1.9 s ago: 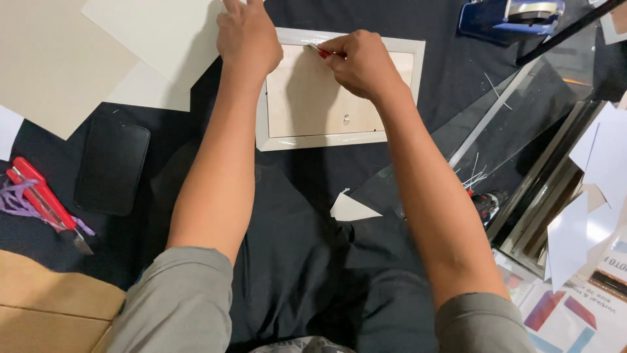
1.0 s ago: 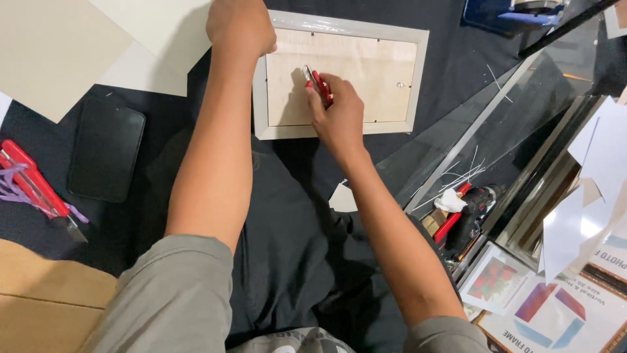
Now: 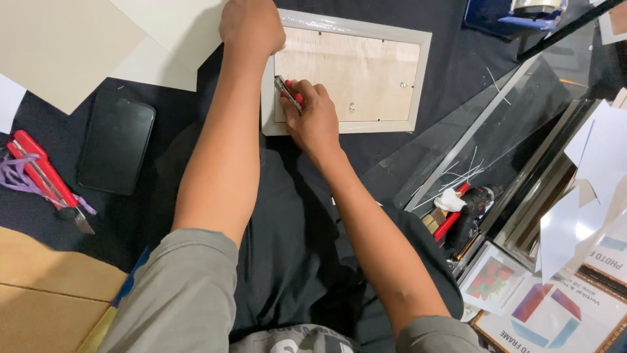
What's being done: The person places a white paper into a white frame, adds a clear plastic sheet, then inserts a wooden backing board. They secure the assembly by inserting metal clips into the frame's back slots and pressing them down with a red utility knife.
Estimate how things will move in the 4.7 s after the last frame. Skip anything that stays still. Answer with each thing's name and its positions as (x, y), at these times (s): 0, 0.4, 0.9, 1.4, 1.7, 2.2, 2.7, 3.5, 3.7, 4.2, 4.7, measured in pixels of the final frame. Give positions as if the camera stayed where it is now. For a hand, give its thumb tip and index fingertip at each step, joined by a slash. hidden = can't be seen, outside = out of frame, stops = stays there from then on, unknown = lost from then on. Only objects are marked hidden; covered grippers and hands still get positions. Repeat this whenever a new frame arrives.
white picture frame with wooden backing: (346, 76) (346, 76) (346, 76) (346, 76) (346, 76) (346, 76) (347, 79) (357, 80) (380, 64) (374, 63) (369, 74)
small red utility knife: (293, 95) (356, 113) (340, 134) (340, 130) (339, 131) (339, 128) (412, 184) (433, 173) stops
blue tape dispenser: (513, 13) (513, 13) (513, 13) (513, 13) (513, 13) (513, 13) (513, 13) (513, 13) (513, 13) (525, 10) (512, 36)
left hand: (275, 41)/(266, 29) (294, 100)/(257, 27) (299, 106)/(263, 25) (300, 107)/(260, 23) (297, 108)/(262, 26) (301, 109)/(261, 24) (363, 58)/(358, 12) (372, 44)/(341, 39) (372, 46)/(338, 44) (347, 42)/(317, 53) (324, 66)/(316, 86)
right hand: (286, 100)/(288, 87) (342, 109)/(349, 111) (325, 130)/(333, 128) (324, 130)/(335, 131) (322, 132)/(334, 133) (323, 126)/(337, 127) (413, 174)/(412, 165) (402, 120)/(398, 120) (421, 84)/(423, 89) (502, 3)/(512, 8) (481, 60)/(487, 51)

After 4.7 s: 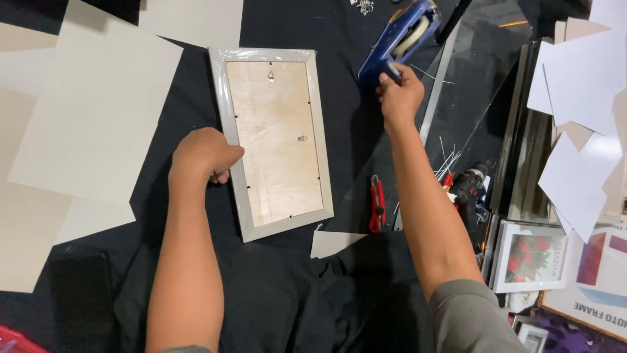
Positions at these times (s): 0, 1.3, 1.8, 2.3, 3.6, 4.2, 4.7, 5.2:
blue tape dispenser: (400, 42) (389, 60) stops
left hand: (224, 158)/(225, 179) (232, 137)/(216, 135) (231, 128)/(214, 147) (235, 128)/(217, 143) (231, 160)/(225, 171) (236, 160)/(226, 168) (219, 160)/(225, 169) (225, 168)/(223, 174)
right hand: (384, 74)/(386, 63) (382, 97)/(378, 98) (275, 140)/(276, 106) (240, 87)/(232, 70) (410, 62)/(403, 72) (388, 78)/(390, 78) (354, 99)/(351, 105) (248, 155)/(240, 138)

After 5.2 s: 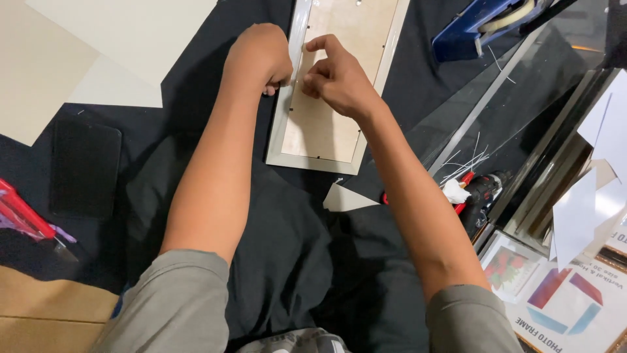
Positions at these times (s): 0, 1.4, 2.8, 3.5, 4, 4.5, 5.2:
left hand: (277, 83)/(274, 89) (274, 135)/(256, 110) (270, 134)/(274, 114) (279, 149)/(277, 113) (281, 128)/(273, 112) (280, 134)/(276, 122) (277, 152)/(279, 123)
right hand: (312, 75)/(309, 53) (511, 48)/(497, 52) (391, 101)/(386, 105) (308, 141)/(309, 125) (275, 145)/(311, 132) (283, 147)/(311, 130) (302, 145)/(307, 126)

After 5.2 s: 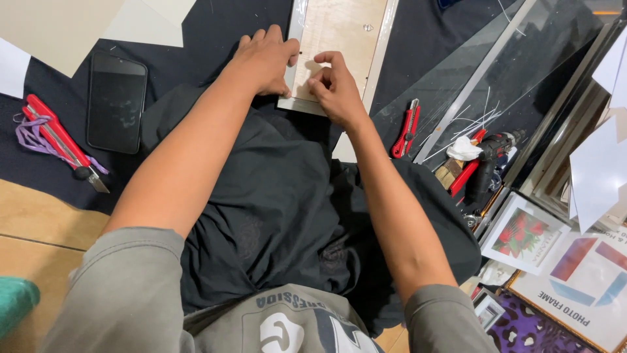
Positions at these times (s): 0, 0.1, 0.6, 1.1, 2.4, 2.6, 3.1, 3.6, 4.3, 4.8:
white picture frame with wooden backing: (342, 24) (342, 24) (342, 24) (342, 24) (342, 24) (342, 24) (342, 24) (350, 18) (331, 43) (338, 38)
left hand: (288, 95)/(289, 66) (289, 95)/(290, 66) (281, 90)/(290, 64) (301, 62)/(287, 52) (314, 43)/(297, 29) (313, 63)/(294, 21) (304, 108)/(289, 48) (282, 98)/(282, 51) (219, 27)/(233, 4) (253, 12)/(245, 22)
right hand: (311, 80)/(316, 63) (309, 81)/(310, 63) (297, 87)/(302, 68) (300, 86)/(305, 70) outside outside (475, 7)/(487, 17) outside (400, 33)/(431, 27) (374, 35)/(370, 39)

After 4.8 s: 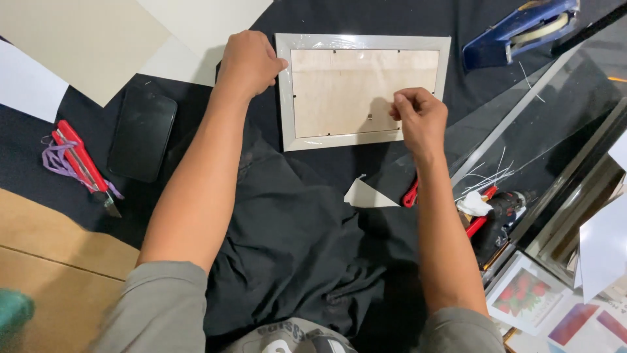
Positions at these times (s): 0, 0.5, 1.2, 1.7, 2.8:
left hand: (285, 61)/(275, 70) (293, 65)/(269, 78) (287, 70)/(274, 55) (284, 71)/(267, 71) (288, 52)/(275, 55)
right hand: (399, 96)/(394, 99) (320, 72)/(324, 30) (295, 61)/(297, 38) (328, 51)/(341, 32) (506, 56)/(503, 57)

